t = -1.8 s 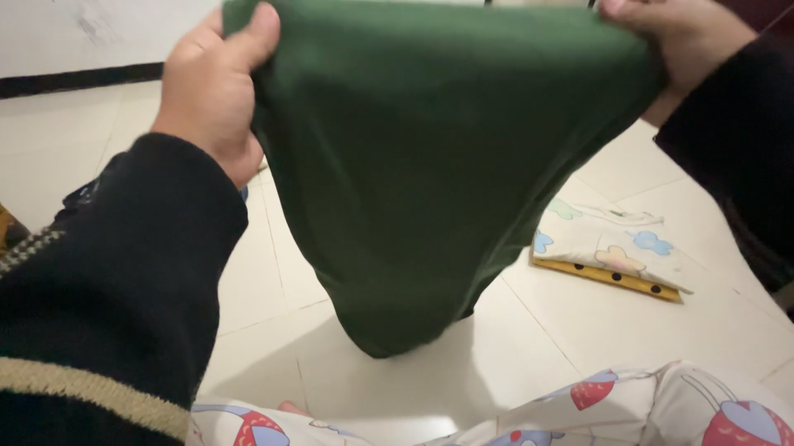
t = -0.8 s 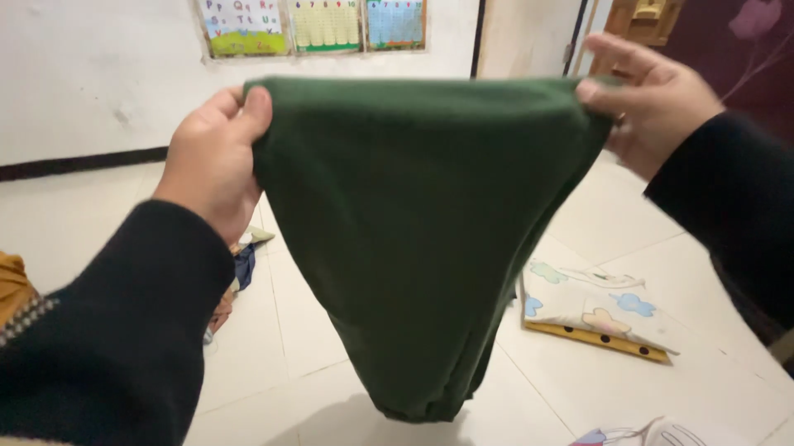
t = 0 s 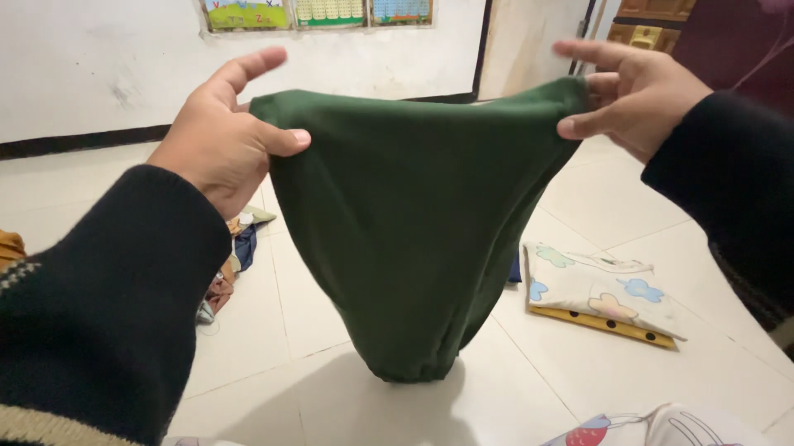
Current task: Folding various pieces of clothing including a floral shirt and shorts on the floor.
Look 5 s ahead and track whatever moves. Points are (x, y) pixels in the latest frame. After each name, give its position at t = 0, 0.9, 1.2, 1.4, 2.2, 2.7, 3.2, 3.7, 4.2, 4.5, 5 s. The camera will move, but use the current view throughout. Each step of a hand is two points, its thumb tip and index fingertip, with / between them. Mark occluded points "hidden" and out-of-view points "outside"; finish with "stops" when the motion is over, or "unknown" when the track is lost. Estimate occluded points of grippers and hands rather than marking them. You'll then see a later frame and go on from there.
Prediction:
dark green pants: (409, 223) (413, 207) (415, 195) (416, 213) (417, 214) (434, 233) (413, 233) (413, 224) (430, 228) (513, 244) (583, 241)
left hand: (300, 124)/(278, 49) (310, 105)/(302, 51) (303, 98)/(310, 75) (298, 99)/(287, 56) (315, 121)/(327, 87) (326, 150)/(326, 128) (311, 127)/(310, 128) (291, 109)/(287, 107) (349, 109)/(335, 113) (468, 162)/(454, 167) (581, 183)/(567, 186)
right hand: (566, 126)/(566, 44) (564, 84)/(561, 62) (560, 66)/(555, 52) (563, 65)/(559, 42) (552, 91)/(539, 71) (556, 89)/(545, 79) (543, 152)/(534, 116) (550, 93)/(546, 92) (584, 93)/(575, 101) (640, 111)/(623, 115) (700, 125)/(696, 123)

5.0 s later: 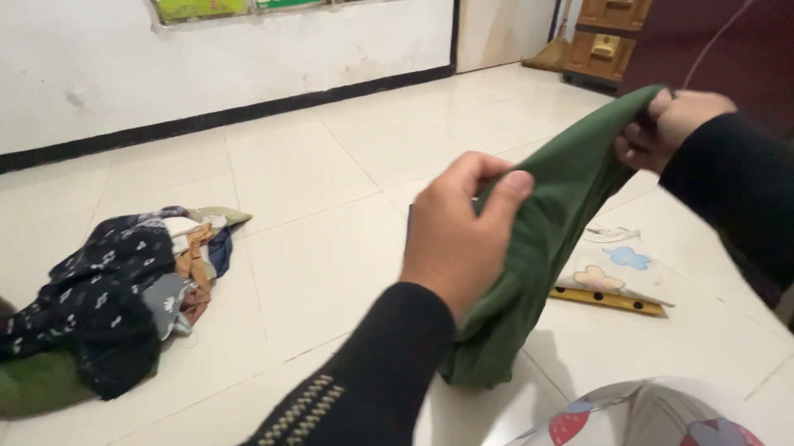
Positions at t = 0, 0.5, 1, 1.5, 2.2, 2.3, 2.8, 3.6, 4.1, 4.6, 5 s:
dark green pants: (540, 229) (578, 179) (402, 343) (413, 330) (392, 321) (388, 319) (395, 310) (397, 318) (393, 318) (400, 316) (400, 315)
left hand: (520, 176)/(510, 179) (454, 166)/(466, 139) (298, 381)/(292, 365) (358, 389)/(347, 359) (357, 370)/(336, 335) (361, 374)/(337, 336) (381, 356)/(352, 324) (335, 291)/(323, 272) (376, 335)/(355, 306) (340, 336)/(316, 312) (343, 339)/(315, 314)
right hand: (647, 102)/(643, 100) (536, 35)/(530, 25) (412, 333)/(393, 289) (445, 403)/(439, 361) (437, 355)/(432, 319) (448, 339)/(443, 299) (424, 331)/(428, 290) (415, 358)/(410, 310) stops

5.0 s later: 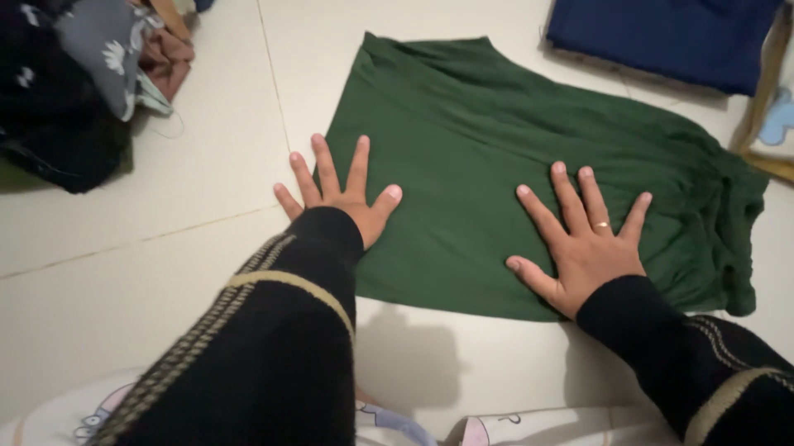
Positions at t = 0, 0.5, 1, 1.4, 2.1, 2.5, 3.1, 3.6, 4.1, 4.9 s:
dark green pants: (502, 186) (497, 186) (483, 189) (482, 194) (451, 197) (485, 201) (535, 193) (567, 216) (539, 232) (517, 224)
left hand: (400, 194)/(361, 140) (442, 198)/(425, 141) (395, 167)/(373, 116) (431, 195)/(417, 138) (275, 146)/(254, 145) (439, 100)/(433, 72) (680, 273)/(679, 219) (554, 224)/(540, 161) (510, 263)/(492, 192) (494, 151)/(497, 107)
right hand: (511, 266)/(524, 192) (512, 262)/(528, 187) (507, 266)/(523, 191) (503, 267)/(518, 192) (450, 271)/(466, 191) (531, 175)/(504, 161) (626, 162)/(622, 133) (627, 181)/(684, 107) (551, 234)/(588, 167) (480, 333)/(451, 264)

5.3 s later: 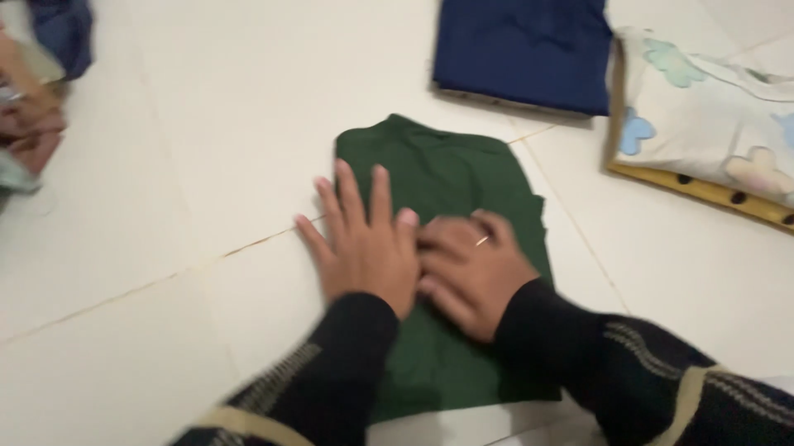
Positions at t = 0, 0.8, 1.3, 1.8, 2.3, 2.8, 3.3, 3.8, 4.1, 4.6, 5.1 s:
dark green pants: (447, 260) (455, 269) (454, 268) (472, 269) (471, 278) (466, 316) (465, 315) (414, 275) (394, 275) (379, 283) (388, 272)
folded floral shirt stacked with yellow dotted garment: (717, 126) (717, 126) (717, 126) (717, 126) (717, 126) (717, 126) (751, 139) (740, 162) (690, 205) (678, 240) (694, 238)
left hand: (410, 215)/(378, 169) (392, 239)/(353, 192) (418, 260)/(380, 208) (455, 291)/(427, 223) (470, 306)/(461, 241) (416, 312)/(324, 260) (443, 325)/(415, 255) (394, 294)/(358, 230) (382, 292)/(343, 231) (362, 302)/(324, 241) (335, 299)/(244, 315)
right hand: (426, 298)/(412, 251) (519, 179)/(554, 155) (507, 160)/(532, 118) (562, 186)/(597, 149) (501, 249)/(518, 194) (516, 304)/(569, 305) (629, 234)/(641, 190) (620, 238)/(625, 219) (578, 285)/(579, 258) (548, 351)/(550, 302) (505, 263)/(528, 207)

